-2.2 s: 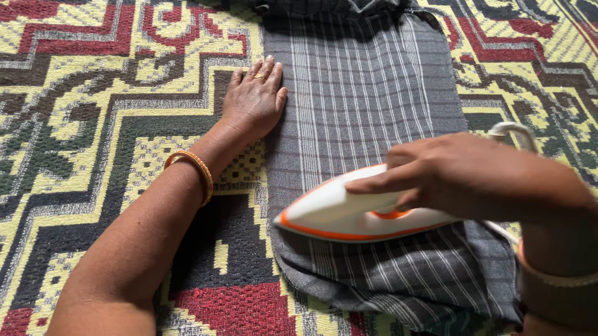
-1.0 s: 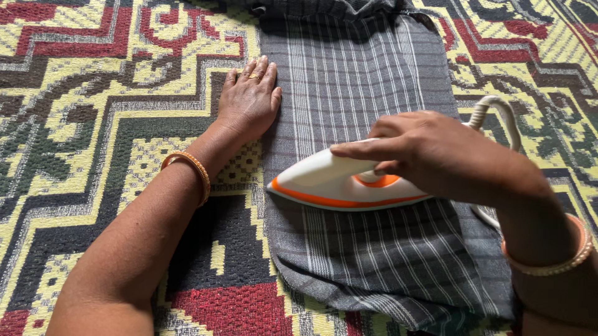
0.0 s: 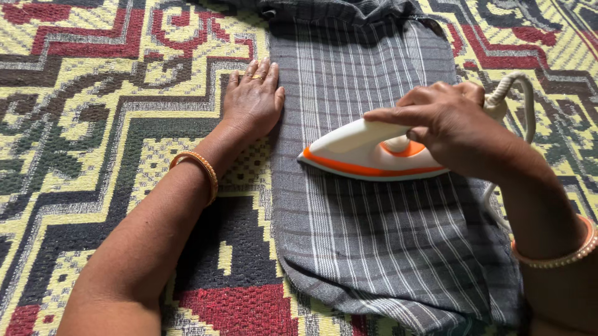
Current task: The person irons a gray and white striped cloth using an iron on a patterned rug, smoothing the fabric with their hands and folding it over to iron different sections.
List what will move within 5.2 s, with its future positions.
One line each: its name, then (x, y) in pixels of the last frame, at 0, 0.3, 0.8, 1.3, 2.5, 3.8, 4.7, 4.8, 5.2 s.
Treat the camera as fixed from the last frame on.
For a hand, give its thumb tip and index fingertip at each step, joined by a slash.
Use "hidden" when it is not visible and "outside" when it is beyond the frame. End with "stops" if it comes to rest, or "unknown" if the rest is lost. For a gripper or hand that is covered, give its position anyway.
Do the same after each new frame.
white and orange iron: (395, 144) (373, 132) (394, 122) (405, 113) (365, 61) (385, 54) (370, 79) (366, 81) (392, 91)
left hand: (281, 90)/(273, 62) (278, 88)/(270, 62) (277, 88)/(269, 62) (275, 88)/(267, 61) (271, 87)/(263, 61) (272, 87)/(263, 60) (265, 78)/(282, 60) (264, 80)/(281, 61) (262, 87)/(280, 61)
right hand: (397, 132)/(366, 124) (366, 130)/(345, 113) (386, 115)/(369, 100) (396, 99)/(378, 87) (355, 49)/(342, 35) (374, 37)/(360, 14) (365, 68)/(343, 47) (361, 70)/(341, 50) (384, 78)/(364, 58)

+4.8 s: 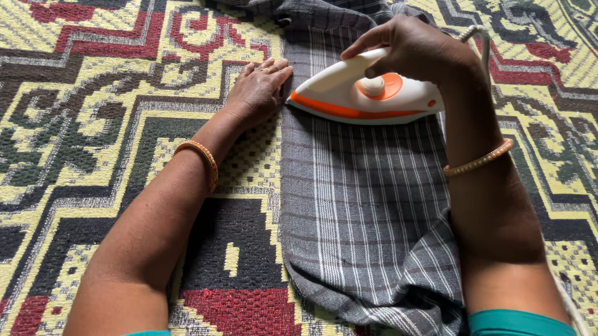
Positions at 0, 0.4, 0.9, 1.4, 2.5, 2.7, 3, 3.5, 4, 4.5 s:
white and orange iron: (373, 88) (397, 98) (387, 106) (366, 127) (398, 161) (369, 182) (393, 190) (364, 212) (403, 209) (404, 205)
left hand: (274, 83)/(291, 66) (271, 89)/(290, 66) (273, 88)/(290, 65) (297, 90)/(295, 65) (295, 89)/(295, 66) stops
right hand: (368, 77)/(349, 57) (390, 86)/(371, 66) (381, 96)/(360, 75) (365, 127)/(337, 101) (385, 172)/(367, 142) (356, 190)/(332, 156) (391, 193)/(360, 159) (363, 224)/(326, 195) (400, 225)/(362, 196) (396, 214)/(364, 174)

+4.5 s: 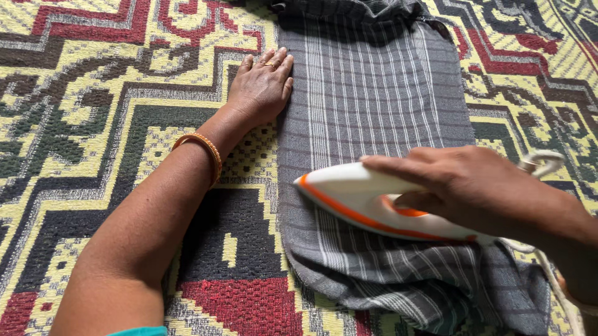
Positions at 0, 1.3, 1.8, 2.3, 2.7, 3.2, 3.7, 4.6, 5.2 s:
white and orange iron: (404, 201) (453, 129) (432, 78) (443, 104) (442, 125) (400, 70) (413, 141) (379, 91) (372, 90)
left hand: (288, 80)/(288, 55) (305, 92)/(289, 63) (304, 92)/(289, 63) unknown
right hand: (396, 209)/(363, 169) (450, 113)/(440, 60) (431, 58)/(429, 15) (429, 89)/(426, 42) (433, 109)/(425, 62) (386, 55)/(388, 2) (395, 124)/(399, 65) (369, 79)/(366, 22) (368, 74)/(365, 34)

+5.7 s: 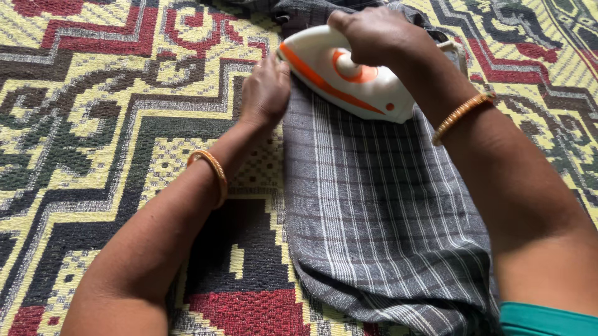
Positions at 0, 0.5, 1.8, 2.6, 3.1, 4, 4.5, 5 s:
white and orange iron: (353, 73) (356, 139) (441, 176) (431, 154) (397, 137) (418, 101) (404, 80) (368, 58)
left hand: (285, 69)/(277, 64) (289, 62)/(290, 60) (308, 100)/(300, 71) (300, 95)/(289, 67) (293, 93)/(285, 67) (288, 90)/(282, 66) stops
right hand: (357, 58)/(336, 24) (356, 115)/(328, 105) (434, 177)/(415, 154) (416, 154)/(418, 122) (384, 133)/(389, 101) (418, 82)/(408, 63) (403, 61)/(394, 46) (370, 38)/(360, 21)

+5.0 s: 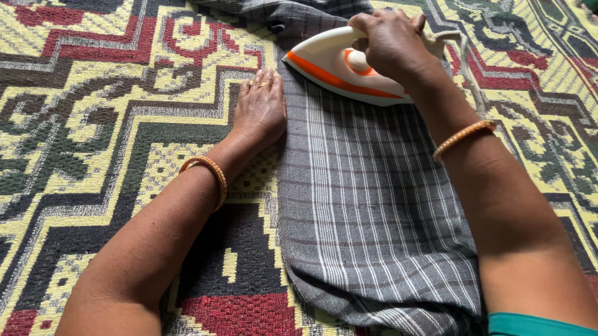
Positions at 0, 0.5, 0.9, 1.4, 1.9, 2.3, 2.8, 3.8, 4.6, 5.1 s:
white and orange iron: (359, 64) (360, 51) (366, 48) (398, 77) (392, 124) (397, 171) (437, 186) (488, 110) (488, 102) (489, 102)
gray and white striped cloth: (377, 168) (377, 168) (377, 168) (377, 168) (377, 168) (377, 168) (377, 168) (375, 172) (329, 161) (326, 165)
left hand: (278, 96)/(273, 72) (278, 96)/(274, 72) (278, 96)/(273, 72) (275, 97)/(272, 71) (277, 96)/(273, 71) (279, 97)/(274, 71) (280, 98)/(273, 74) (290, 106)/(273, 99) (113, 113)/(104, 128) (213, 162)/(215, 164)
right hand: (360, 45)/(351, 28) (356, 28)/(350, 17) (371, 20)/(361, 12) (405, 60)/(389, 41) (393, 109)/(379, 89) (400, 161)/(380, 140) (441, 184)/(425, 157) (501, 100)/(496, 88) (497, 71)/(489, 62) (446, 163)/(451, 159)

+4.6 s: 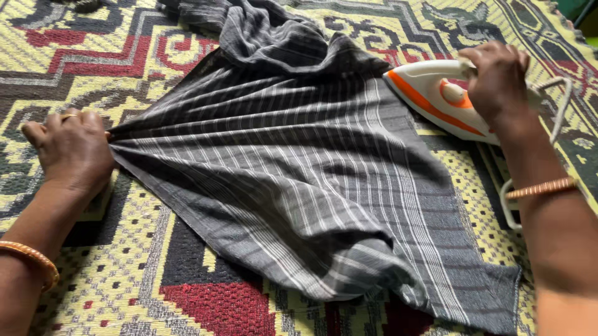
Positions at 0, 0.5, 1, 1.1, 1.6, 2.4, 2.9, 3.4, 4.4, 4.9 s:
white and orange iron: (456, 99) (457, 99) (457, 99) (457, 99) (457, 99) (456, 97) (480, 94) stops
gray and white striped cloth: (313, 163) (307, 167) (280, 205) (280, 200) (279, 173) (286, 160) (270, 157) (284, 161) (282, 162) (270, 159)
left hand: (105, 128)/(97, 143) (199, 169)/(200, 171) (155, 281)/(181, 275) (173, 161)/(187, 162) (178, 66)/(189, 60) (163, 48)/(158, 22) (372, 145)/(379, 142) (273, 66)/(269, 78) (315, 121)/(309, 94) (228, 277)/(267, 246)
right hand: (464, 70)/(456, 62) (423, 159)/(429, 155) (447, 244)/(449, 258) (400, 177)/(400, 184) (360, 49)/(359, 35) (450, 58)/(448, 50) (467, 47)/(465, 40) (370, 55)/(364, 48) (341, 120)/(347, 91) (433, 198)/(443, 196)

